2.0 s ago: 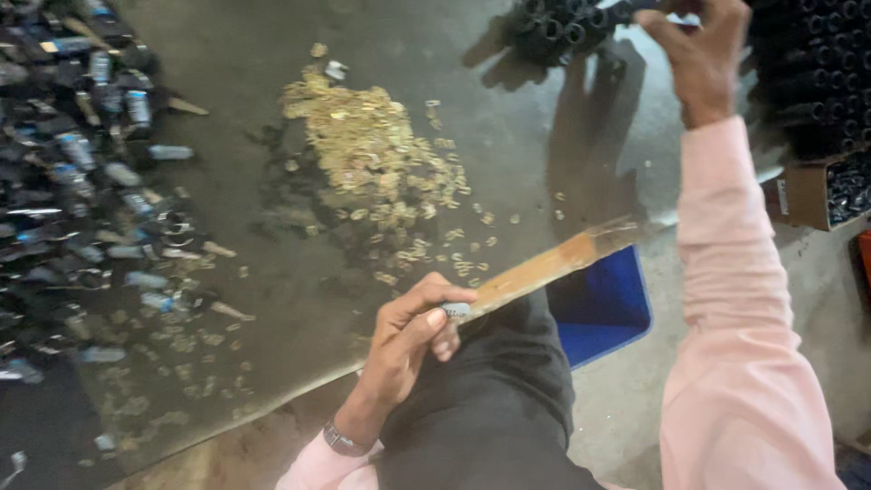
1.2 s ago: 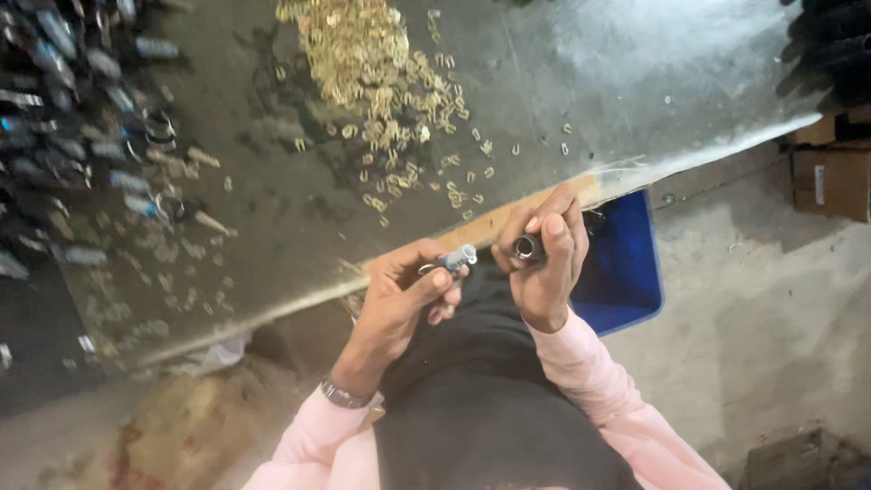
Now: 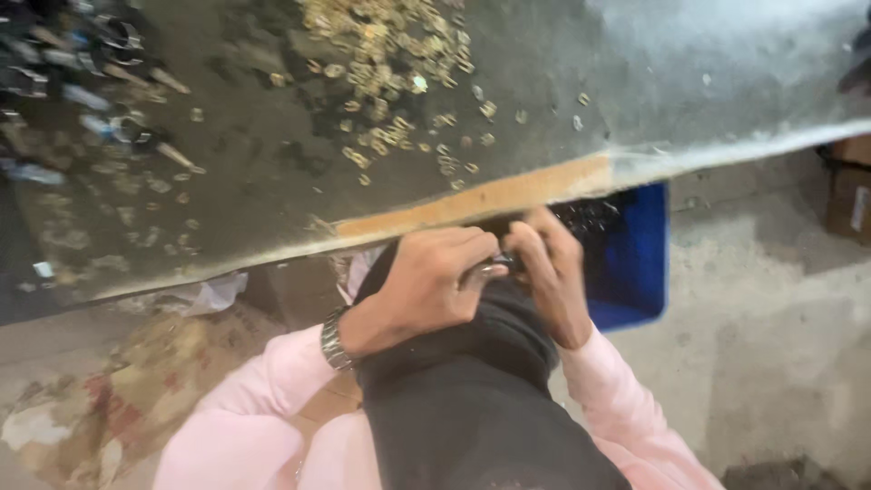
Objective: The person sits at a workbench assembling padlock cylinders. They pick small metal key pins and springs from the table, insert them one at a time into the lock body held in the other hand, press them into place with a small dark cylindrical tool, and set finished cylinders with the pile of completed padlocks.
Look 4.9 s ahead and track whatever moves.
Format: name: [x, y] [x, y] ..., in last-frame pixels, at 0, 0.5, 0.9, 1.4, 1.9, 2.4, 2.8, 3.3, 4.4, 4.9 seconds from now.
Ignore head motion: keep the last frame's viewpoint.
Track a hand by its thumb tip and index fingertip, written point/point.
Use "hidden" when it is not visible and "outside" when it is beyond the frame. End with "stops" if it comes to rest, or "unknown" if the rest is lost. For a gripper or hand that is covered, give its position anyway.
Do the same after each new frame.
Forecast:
silver lock cylinder with keys: hidden hidden hidden hidden [191, 184] [487, 255] [471, 251] [480, 251] [493, 271] [443, 264]
left hand: [495, 275]/[497, 263] [89, 71]/[19, 29] unknown
right hand: [524, 229]/[522, 250] [628, 221]/[636, 213] [557, 238]/[556, 222] [499, 272]/[492, 252] [432, 293]/[432, 252] [483, 277]/[461, 247] [477, 252]/[466, 230] [478, 262]/[478, 243] [497, 282]/[503, 274] unknown

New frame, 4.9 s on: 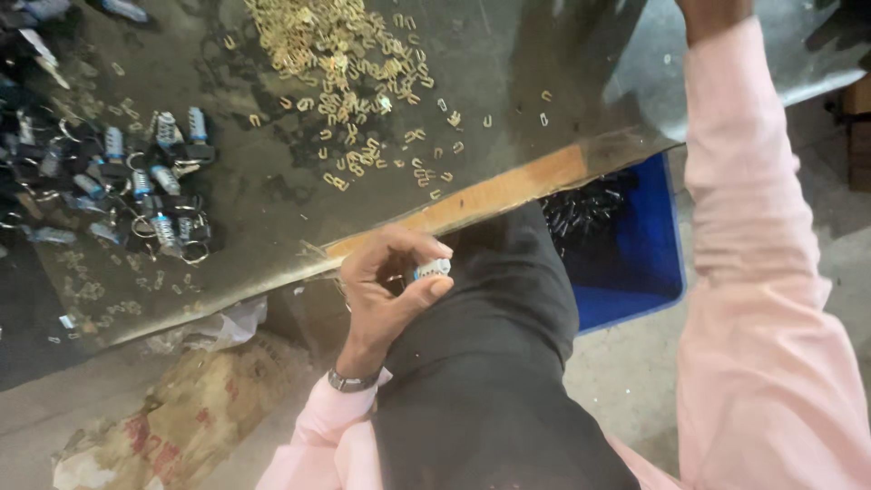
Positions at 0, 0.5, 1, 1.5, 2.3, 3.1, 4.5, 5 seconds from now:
silver lock cylinder with keys: [430, 271] [413, 256] [442, 253] [463, 263] [498, 286] hidden hidden hidden
black tubular lock housing: hidden [664, 20] [512, 242] [498, 264] [519, 278] hidden hidden hidden
silver lock cylinder with keys: [196, 129] [196, 129] [196, 129] [196, 129] [196, 129] [325, 207] [420, 204] [419, 204]
left hand: [449, 276]/[436, 249] [402, 266]/[413, 227] [431, 265]/[449, 267] [454, 270]/[447, 261] [473, 300]/[473, 267] [331, 223]/[319, 230] [422, 242]/[414, 232] [414, 239]/[406, 229]

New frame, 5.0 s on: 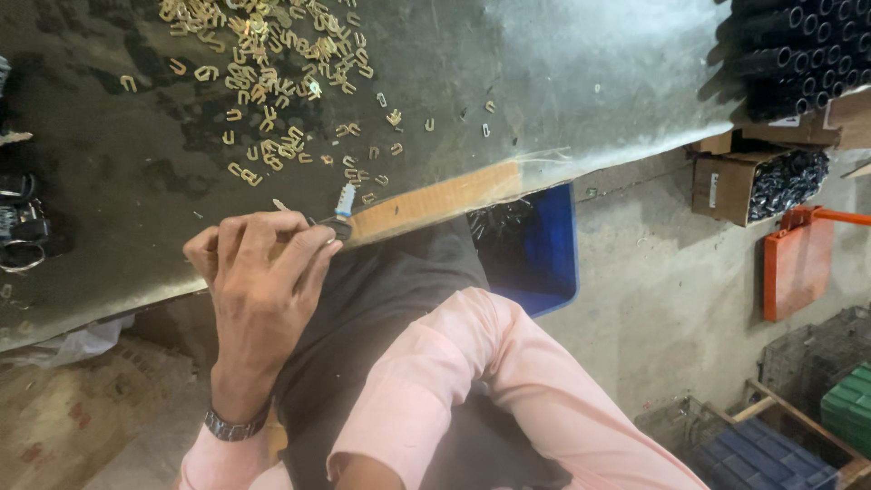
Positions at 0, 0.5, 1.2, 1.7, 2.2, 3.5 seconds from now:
silver lock cylinder with keys: [344, 207] [298, 225] [481, 276] [438, 252] [438, 267] [422, 257]
small brass clip: hidden hidden hidden [376, 266] [383, 263] [394, 265]
left hand: [336, 245]/[327, 234] [290, 237]/[274, 241] [370, 253]/[360, 204] [363, 271]/[366, 259] [372, 267]/[372, 252] [384, 270]/[375, 258]

